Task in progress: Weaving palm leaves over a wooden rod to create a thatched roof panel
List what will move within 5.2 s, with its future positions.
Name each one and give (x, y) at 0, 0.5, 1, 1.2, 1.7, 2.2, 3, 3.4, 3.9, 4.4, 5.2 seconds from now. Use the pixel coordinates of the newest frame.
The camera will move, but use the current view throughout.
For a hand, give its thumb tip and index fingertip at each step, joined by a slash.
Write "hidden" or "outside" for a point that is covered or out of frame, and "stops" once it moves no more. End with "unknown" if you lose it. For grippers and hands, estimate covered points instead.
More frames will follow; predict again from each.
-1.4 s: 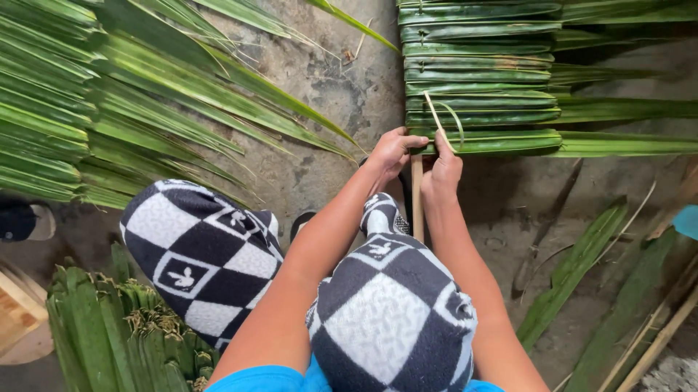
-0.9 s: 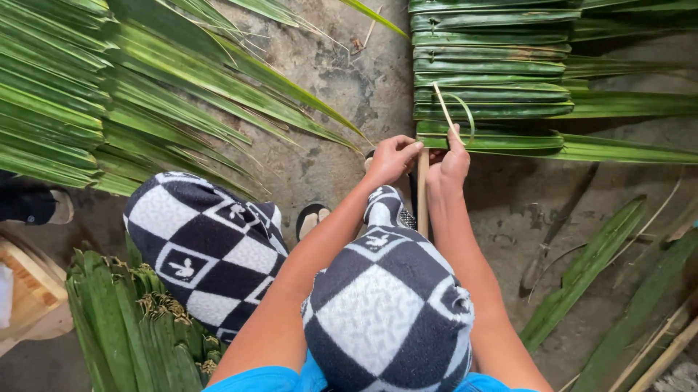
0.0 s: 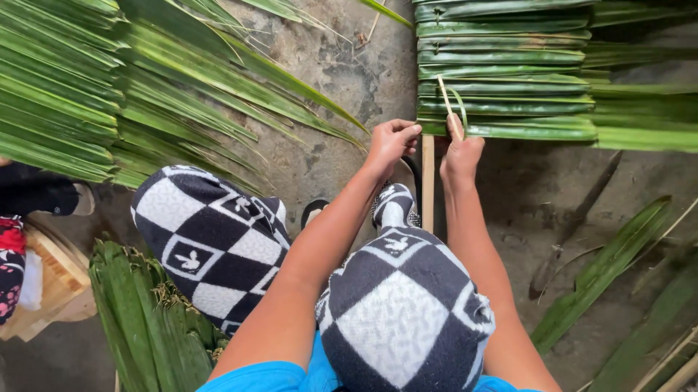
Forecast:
palm leaf thatch panel on wooden rod: (502, 72) (505, 71) (508, 68) (503, 70) (504, 67) (503, 65) (504, 48) stops
thin pale stitching strip: (452, 109) (453, 109) (462, 112) (462, 112) (462, 112) (463, 108) (465, 110) (465, 109) (464, 107) (468, 104) (460, 108)
left hand: (419, 129)/(417, 128) (422, 122)/(419, 123) (450, 112)/(444, 113) (450, 112)/(443, 114) (441, 100)/(427, 99) (447, 88)/(445, 84) (421, 106)/(417, 105) (425, 102)/(433, 103) (431, 110)/(437, 114) (433, 112)/(436, 111) (419, 85)/(424, 94)
right hand: (444, 116)/(449, 120) (451, 118)/(452, 126) (474, 117)/(470, 132) (480, 115)/(473, 128) (451, 109)/(451, 112) (452, 114)/(453, 107) (454, 108)/(456, 108) (453, 108)/(451, 113) stops

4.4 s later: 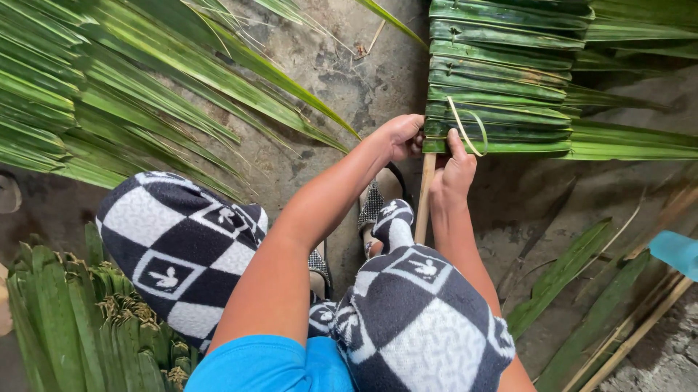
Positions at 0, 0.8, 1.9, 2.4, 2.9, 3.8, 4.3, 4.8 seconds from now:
thin pale stitching strip: (464, 127) (458, 131) (463, 103) (455, 113) (445, 112) (452, 108) (452, 97) (453, 106)
left hand: (429, 131)/(431, 131) (421, 105)/(423, 113) (450, 75)/(467, 54) (455, 97)/(457, 89) (442, 102)/(437, 81) (449, 184)/(454, 136) (454, 140)/(457, 151) (451, 168)/(448, 142)
right hand: (455, 127)/(450, 134) (451, 129)/(448, 136) (444, 138)/(440, 145) (443, 138)/(439, 139) (442, 136)/(440, 144) (447, 131)/(441, 141) (447, 133)/(443, 144) (455, 139)/(431, 136)

